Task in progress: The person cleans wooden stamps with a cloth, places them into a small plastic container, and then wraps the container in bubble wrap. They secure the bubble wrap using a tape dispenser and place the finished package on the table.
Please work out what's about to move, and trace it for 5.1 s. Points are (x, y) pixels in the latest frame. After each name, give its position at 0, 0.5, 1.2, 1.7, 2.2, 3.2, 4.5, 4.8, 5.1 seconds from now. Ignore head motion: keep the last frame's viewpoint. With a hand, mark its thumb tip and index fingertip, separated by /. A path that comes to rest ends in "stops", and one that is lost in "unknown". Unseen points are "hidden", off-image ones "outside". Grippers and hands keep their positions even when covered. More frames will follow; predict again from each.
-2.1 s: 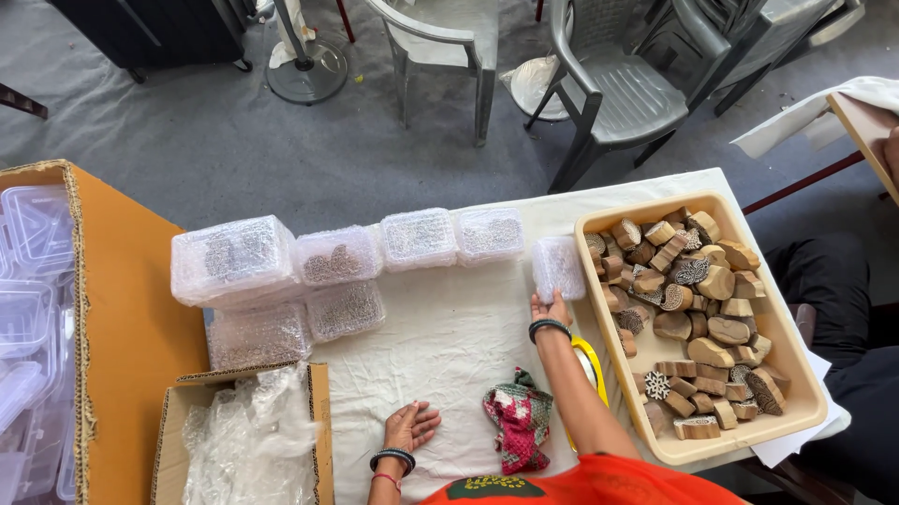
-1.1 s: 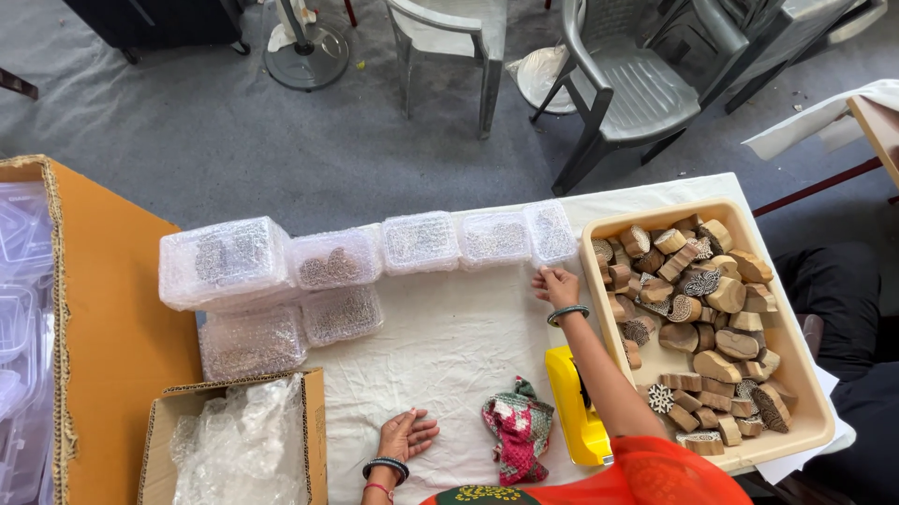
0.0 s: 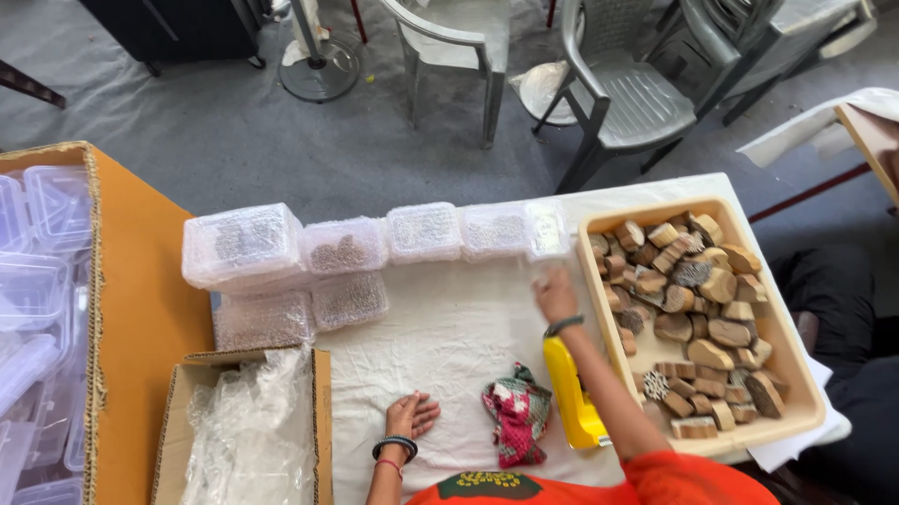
pink and green patterned cloth: (517, 417) (517, 417) (517, 417) (517, 417) (516, 424) (440, 435) (461, 399) (437, 397) (443, 386)
dark ornate carved wooden stamp: hidden hidden hidden (485, 360) (423, 367) (414, 359) (442, 361) (425, 360) (427, 350)
left hand: (418, 389)/(429, 396) (393, 391)/(404, 392) (394, 413)/(399, 410) (433, 361)/(461, 349) (404, 346)/(432, 343) (389, 346)/(408, 347) (438, 367)/(429, 354) (415, 352)/(427, 348) (428, 359)/(423, 349)
right hand: (533, 281)/(544, 266) (612, 370)/(614, 370) (647, 302)/(644, 291) (480, 373)/(484, 343) (511, 435)/(502, 414) (434, 416)/(433, 399) (453, 364)/(449, 354) (439, 389)/(441, 373) (444, 374)/(450, 353)

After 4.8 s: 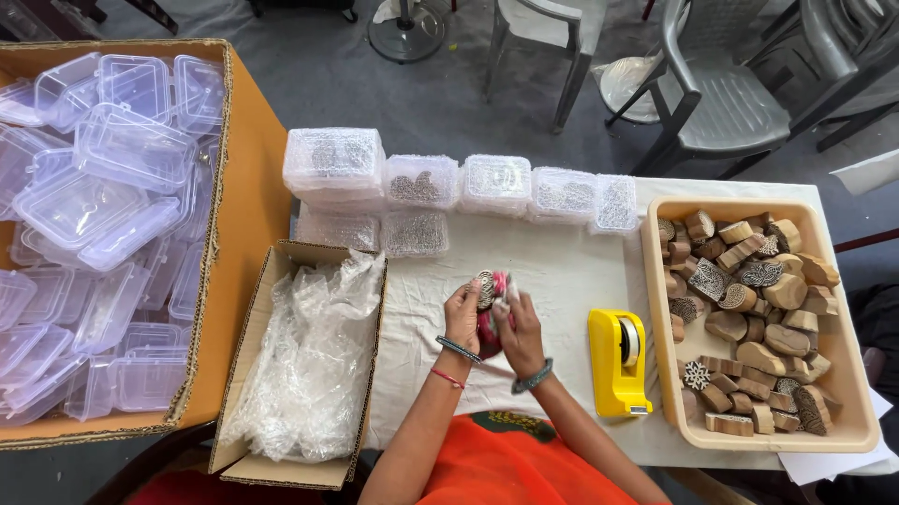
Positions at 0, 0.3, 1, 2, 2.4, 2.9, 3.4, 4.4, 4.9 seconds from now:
pink and green patterned cloth: (493, 317) (500, 308) (523, 303) (509, 314) (545, 344) (549, 364) (708, 331) (491, 315) (488, 324)
dark ornate carved wooden stamp: (483, 289) (487, 281) (484, 290) (492, 296) (473, 290) (464, 316) (462, 306) stops
left hand: (476, 280)/(485, 281) (486, 288)/(482, 281) (476, 290)/(463, 285) (499, 309)/(489, 282) (475, 299)/(464, 281) (458, 316)/(450, 290) (478, 326)/(464, 291) (479, 299)/(493, 310) (468, 281)/(487, 294)
right hand: (497, 308)/(500, 296) (503, 296)/(512, 279) (520, 293)/(536, 286) (517, 305)/(503, 289) (548, 322)/(546, 308) (552, 327)/(554, 327) (729, 301)/(755, 295) (490, 317)/(499, 309) (490, 330)/(495, 316)

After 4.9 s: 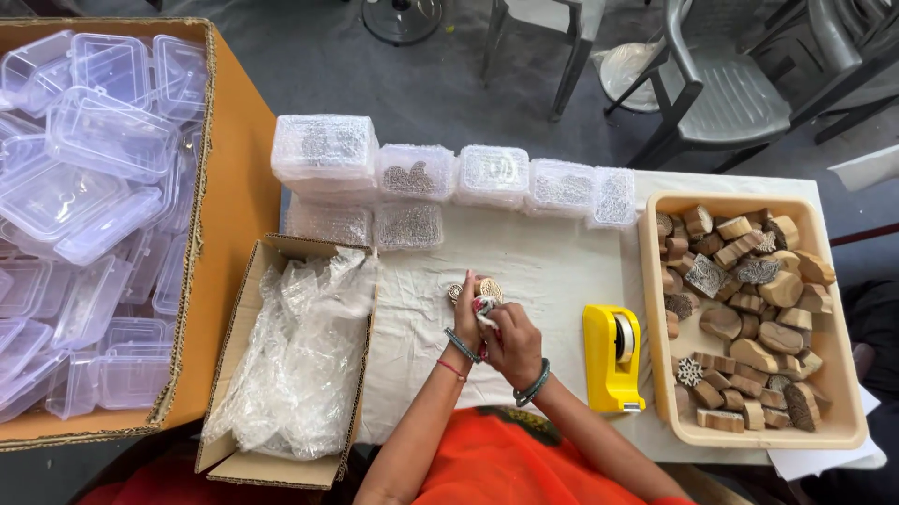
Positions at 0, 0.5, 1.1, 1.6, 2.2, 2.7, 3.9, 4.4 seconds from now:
pink and green patterned cloth: (486, 316) (508, 343) (508, 298) (524, 324) (531, 307) (517, 322) (532, 335) (513, 342)
light paisley wooden stamp: (487, 288) (482, 278) (500, 269) (500, 275) (520, 269) (507, 257) (518, 303) (500, 299)
left hand: (467, 272)/(486, 285) (456, 264)/(475, 269) (492, 265)/(504, 261) (486, 273)/(496, 268) (502, 271)/(507, 268) (503, 279)/(496, 269) (516, 302)/(516, 290) (495, 303)/(492, 302)
right hand: (488, 321)/(494, 307) (508, 306)/(514, 304) (523, 290)/(526, 272) (530, 292)/(523, 277) (529, 285)/(536, 261) (532, 299)/(529, 281) (531, 285)/(534, 303) (524, 317)/(526, 301)

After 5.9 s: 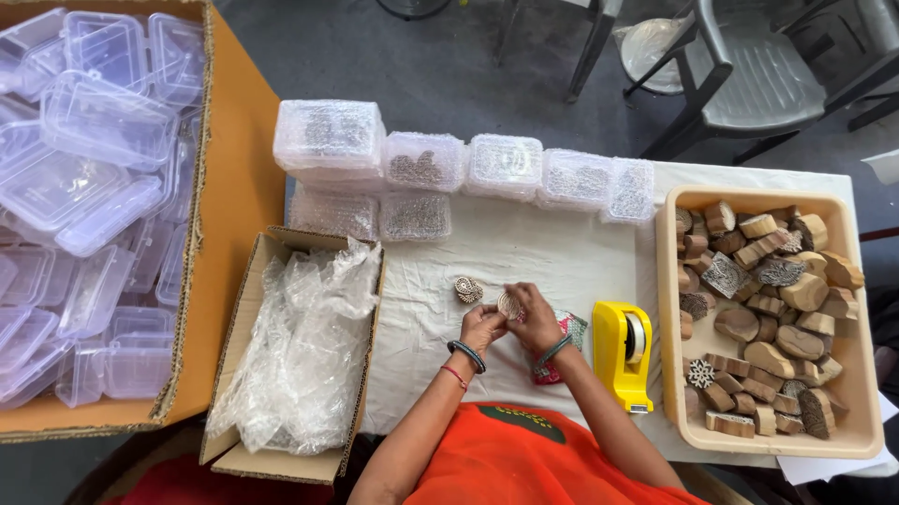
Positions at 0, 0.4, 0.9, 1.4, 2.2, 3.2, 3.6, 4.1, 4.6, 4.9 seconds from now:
pink and green patterned cloth: (559, 348) (559, 348) (559, 348) (535, 328) (539, 335) (563, 306) (552, 333) (545, 315) (526, 323) (528, 320)
clear hinged plastic container: hidden hidden hidden hidden (130, 237) (443, 297) (515, 334) (508, 335) (506, 323) (516, 319)
left hand: (505, 311)/(500, 310) (494, 316)/(489, 310) (147, 209)/(133, 205) (99, 210)/(73, 224) (138, 229)/(90, 236) (403, 295)/(403, 288) (507, 340)/(507, 306) (495, 338)/(497, 301) (479, 312)/(491, 278) (488, 320)/(500, 278)
right hand: (504, 322)/(506, 282) (511, 318)/(508, 277) (508, 305)/(513, 266) (524, 340)/(552, 299) (557, 356)/(549, 320) (576, 294)/(604, 267) (533, 336)/(525, 303) (525, 309)/(533, 283) (512, 326)/(503, 318) (520, 320)/(514, 307)

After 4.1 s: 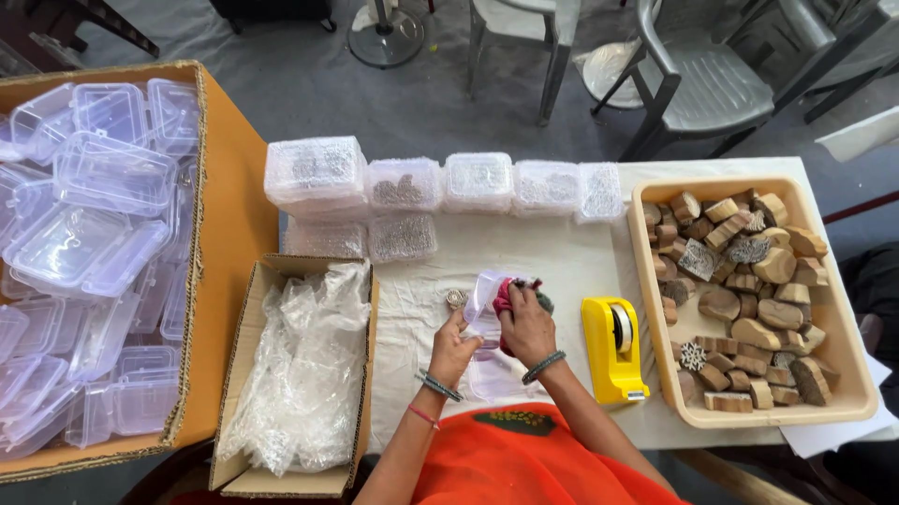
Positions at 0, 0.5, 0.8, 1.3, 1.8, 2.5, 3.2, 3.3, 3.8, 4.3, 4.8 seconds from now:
pink and green patterned cloth: (515, 302) (495, 310) (499, 309) (516, 311) (516, 303) (510, 331) (559, 298) (531, 310) (514, 321) (557, 348) (540, 347)
clear hinged plastic container: (492, 334) (488, 323) (498, 318) (481, 289) (494, 332) (497, 327) (499, 328) (489, 328) (493, 330) (490, 317) (504, 289)
left hand: (480, 339)/(477, 303) (461, 315)/(469, 282) (471, 322)/(478, 281) (458, 291)/(458, 283) (477, 309)/(473, 303) (475, 322)/(474, 298) (464, 309)/(471, 291) (465, 312)/(476, 292) (480, 307)/(478, 264) (464, 317)/(463, 308) (463, 324)/(415, 304)
right hand: (505, 307)/(510, 282) (494, 324)/(485, 317) (502, 318)/(494, 307) (516, 340)/(507, 315) (525, 315)/(516, 292) (512, 321)/(499, 314) (568, 294)/(560, 282) (542, 315)/(529, 302) (526, 328)/(504, 306) (552, 331)/(560, 305) (542, 278)/(543, 266)

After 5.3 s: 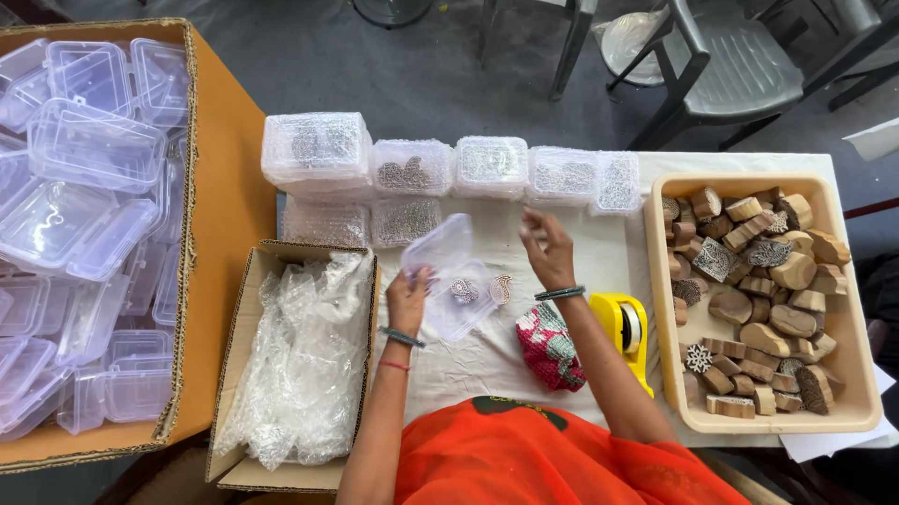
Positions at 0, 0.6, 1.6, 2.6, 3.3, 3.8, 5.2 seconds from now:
dark ornate carved wooden stamp: (464, 292) (460, 291) (535, 276) (539, 269) (515, 274) (501, 267) (501, 267)
light paisley wooden stamp: (501, 288) (487, 280) (533, 277) (482, 271) stops
clear hinged plastic container: (449, 278) (431, 333) (472, 283) (496, 261) (500, 260) (495, 253) (495, 268)
left hand: (431, 271)/(434, 269) (405, 328)/(409, 328) (447, 269)/(452, 268) (460, 283)/(459, 270) (476, 296)/(464, 283) (476, 289)/(463, 263) (468, 267)/(458, 266)
right hand: (506, 241)/(510, 218) (463, 307)/(457, 277) (524, 292)/(538, 259) (532, 280)/(540, 256) (506, 285)/(520, 263) (516, 278)/(524, 262) (529, 273)/(530, 265)

